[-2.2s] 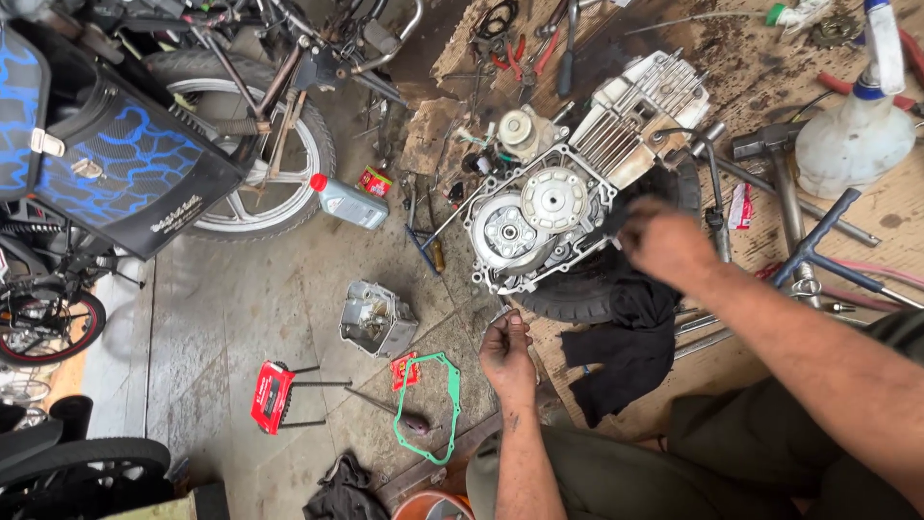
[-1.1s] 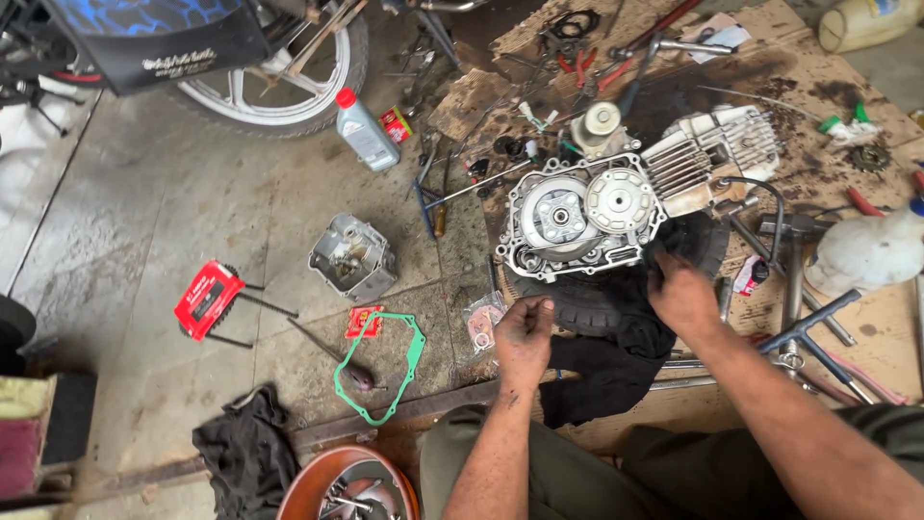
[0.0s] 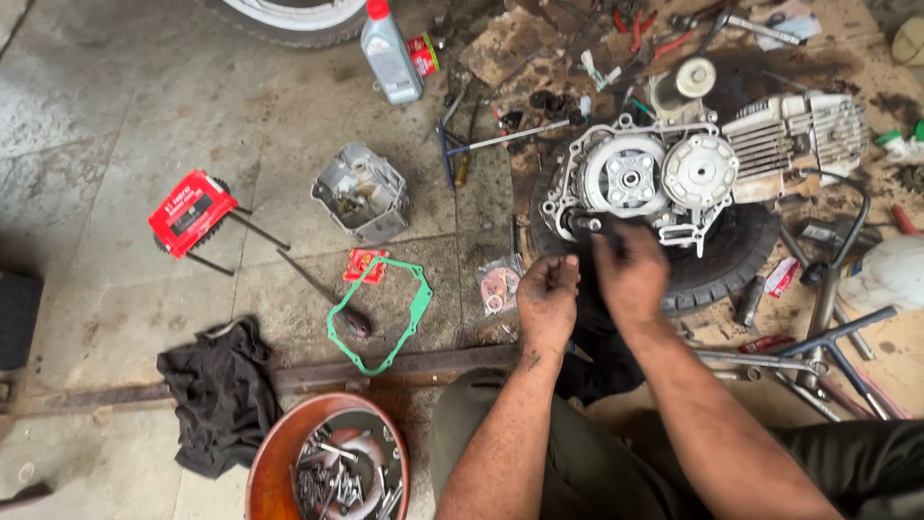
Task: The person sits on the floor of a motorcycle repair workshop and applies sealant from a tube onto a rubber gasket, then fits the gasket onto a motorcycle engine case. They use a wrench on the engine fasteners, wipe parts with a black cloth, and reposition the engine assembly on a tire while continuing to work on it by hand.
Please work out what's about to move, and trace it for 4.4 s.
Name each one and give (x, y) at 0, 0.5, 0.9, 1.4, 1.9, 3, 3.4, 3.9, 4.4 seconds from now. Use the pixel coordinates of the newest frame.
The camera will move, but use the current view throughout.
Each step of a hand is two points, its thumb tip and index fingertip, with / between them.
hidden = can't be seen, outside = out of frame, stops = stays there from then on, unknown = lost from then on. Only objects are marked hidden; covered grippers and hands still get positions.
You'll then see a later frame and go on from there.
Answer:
black wiping cloth: (599, 325) (606, 294) (593, 315) (613, 297) (609, 319) (493, 262) (490, 290) (523, 272) (490, 257)
left hand: (574, 260)/(575, 268) (565, 255)/(568, 263) (560, 248)/(563, 257) (558, 249)/(560, 258) (534, 253)/(538, 259) (532, 186)/(515, 163) (568, 211)/(554, 197) (532, 199)/(513, 185) (452, 187)/(445, 192)
right hand: (597, 234)/(610, 227) (641, 209)/(652, 204) (603, 226)/(613, 216) (674, 221)/(672, 220) (647, 235)/(649, 235) (698, 365)/(689, 302) (701, 348)/(704, 299) (760, 303)/(754, 288) (853, 302)/(855, 296)

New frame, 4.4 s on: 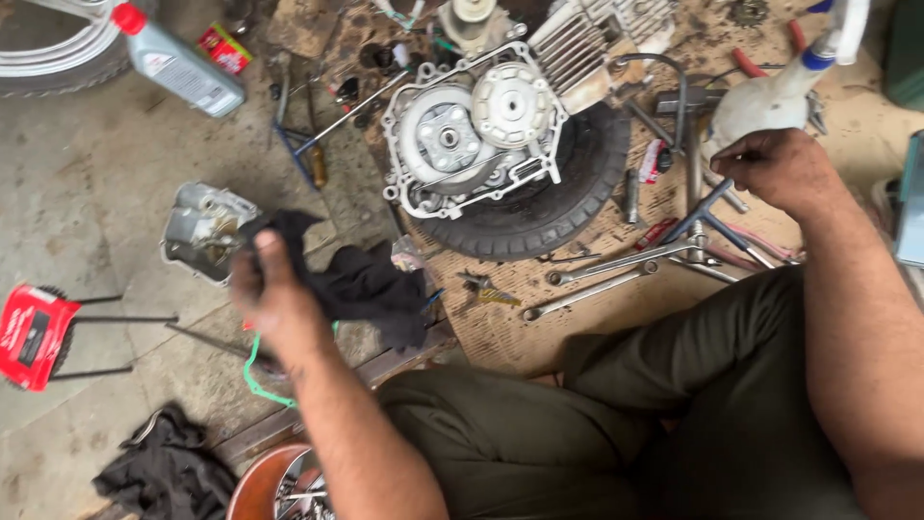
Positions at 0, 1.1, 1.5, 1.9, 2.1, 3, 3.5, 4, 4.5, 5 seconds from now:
black wiping cloth: (354, 282) (420, 314) (442, 313) (446, 309) (449, 313) (448, 317) (467, 287) (523, 307) (525, 306) (534, 310)
small flat metal scraper blade: hidden hidden hidden hidden hidden hidden (590, 190) (553, 219) (516, 247) (560, 202)
left hand: (269, 235)/(273, 236) (372, 266)/(382, 271) (420, 268)/(420, 266) (423, 265)/(420, 266) (423, 266)/(420, 262) (424, 269)/(420, 268) (444, 262)/(442, 250) (502, 266)/(504, 262) (510, 255)/(507, 250) (512, 266)/(505, 259)
right hand: (721, 170)/(722, 161) (640, 209)/(645, 205) (661, 221)/(651, 188) (654, 213)/(650, 194) (654, 208)/(646, 190) (627, 189)/(628, 186) (615, 207)/(606, 193) (538, 277)/(530, 264) (541, 265)/(542, 258) (568, 237)/(570, 229)

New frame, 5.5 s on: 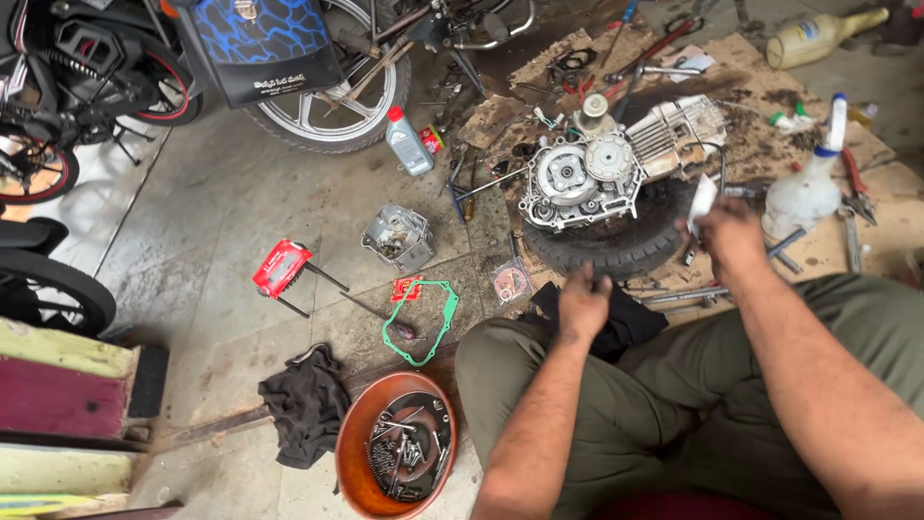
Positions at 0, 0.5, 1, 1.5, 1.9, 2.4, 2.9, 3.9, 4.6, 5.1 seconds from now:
small flat metal scraper blade: (702, 199) (675, 219) (653, 234) (644, 234) (648, 243) (657, 234) (654, 247) (649, 266) (656, 273) (645, 262)
left hand: (607, 279)/(590, 263) (530, 203)/(522, 193) (554, 223)/(526, 206) (546, 210)/(524, 200) (547, 207)/(525, 197) (536, 211)/(514, 202) stops
right hand: (700, 216)/(700, 202) (716, 171)/(716, 181) (660, 238)/(664, 237) (653, 239)/(652, 235) (657, 246)/(654, 242) (662, 240)/(667, 240) (659, 252)/(662, 253) (655, 267)/(657, 265) (655, 272)/(664, 271) (644, 261)/(653, 260)

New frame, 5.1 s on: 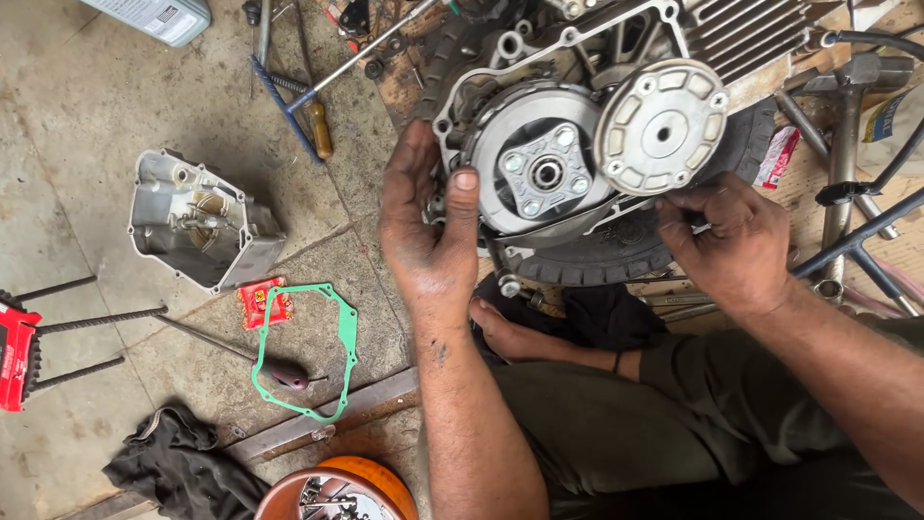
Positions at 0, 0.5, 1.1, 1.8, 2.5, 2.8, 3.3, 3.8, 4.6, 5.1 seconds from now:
small flat metal scraper blade: (664, 207) hidden hidden hidden hidden hidden (625, 251) (610, 244) hidden hidden
left hand: (467, 169)/(414, 128) (443, 165)/(398, 123) (437, 164)/(398, 129) (407, 171)/(391, 141) (401, 176)/(388, 147) (404, 176)/(391, 149) (392, 179)/(392, 163) (376, 191)/(381, 167) stops
right hand: (662, 204)/(681, 204) (657, 212)/(667, 211) (670, 208)/(673, 208) (647, 230)/(646, 232) (645, 237)/(647, 225) (648, 233)/(645, 227) (630, 225)/(628, 229) (610, 229)/(625, 215) (625, 217)/(640, 212) (607, 226)/(615, 210)

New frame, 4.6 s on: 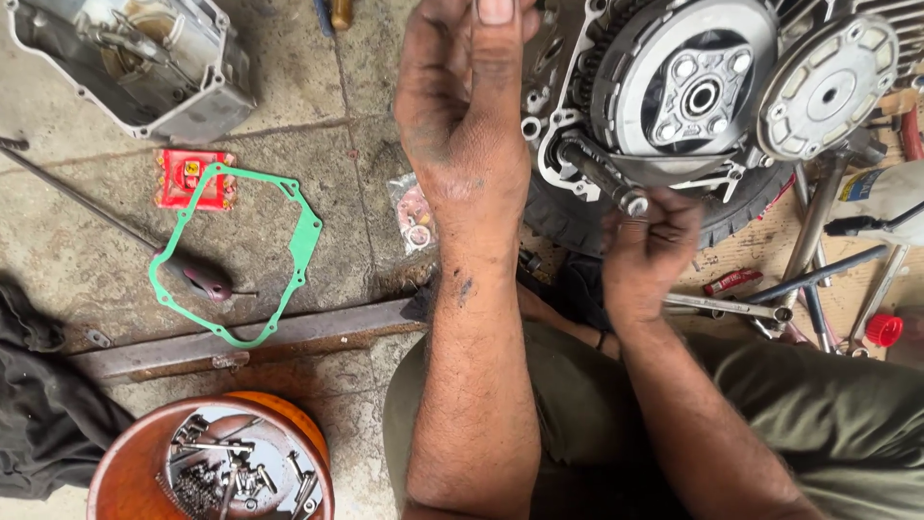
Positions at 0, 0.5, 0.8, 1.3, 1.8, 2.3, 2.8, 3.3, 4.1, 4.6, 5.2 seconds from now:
small flat metal scraper blade: hidden hidden (622, 220) hidden hidden hidden (574, 196) (595, 176) (552, 87) (545, 97) (548, 96)
left hand: (496, 30)/(499, 10) (497, 28)/(499, 7) (491, 24)/(489, 3) (503, 22)/(503, 14) (501, 21)/(497, 3) (499, 14)/outside (497, 18)/outside (545, 51)/(533, 60) (540, 96)/(531, 81) (537, 98)/(524, 87) (533, 105)/(528, 91)
right hand: (646, 197)/(661, 195) (626, 202)/(642, 187) (634, 204)/(646, 196) (620, 202)/(640, 207) (596, 201)/(610, 197) (597, 193)/(613, 188) (574, 199)/(594, 188) (593, 198)/(609, 173) (611, 261)/(584, 263) (586, 288)/(576, 280) (584, 285)/(575, 274)

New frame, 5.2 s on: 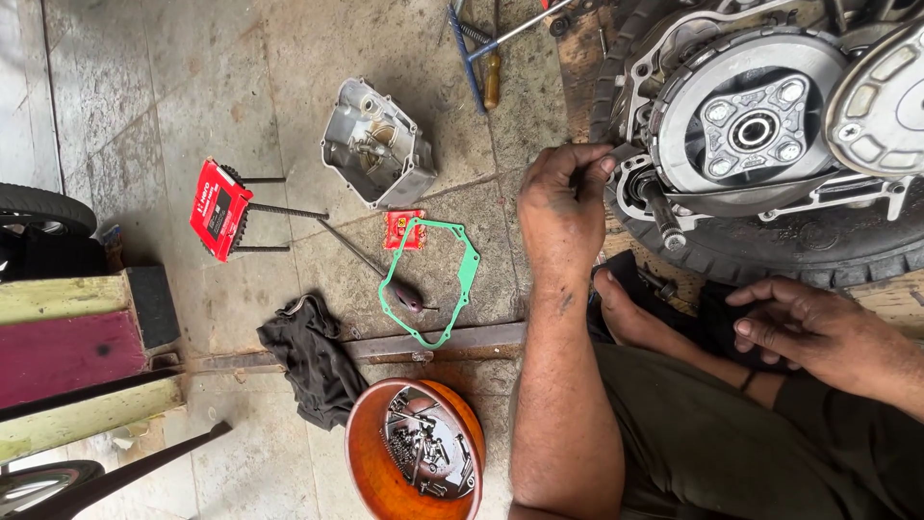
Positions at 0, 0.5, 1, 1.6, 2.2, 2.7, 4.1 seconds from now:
small flat metal scraper blade: (624, 152) (620, 159) (621, 169) (618, 165) (613, 164) (628, 164) (614, 170)
left hand: (609, 161)/(603, 151) (609, 163)/(609, 155) (608, 175)/(602, 170) (616, 180)/(606, 172) (601, 171)/(594, 161) (610, 165)/(620, 155) (597, 170)/(610, 159)

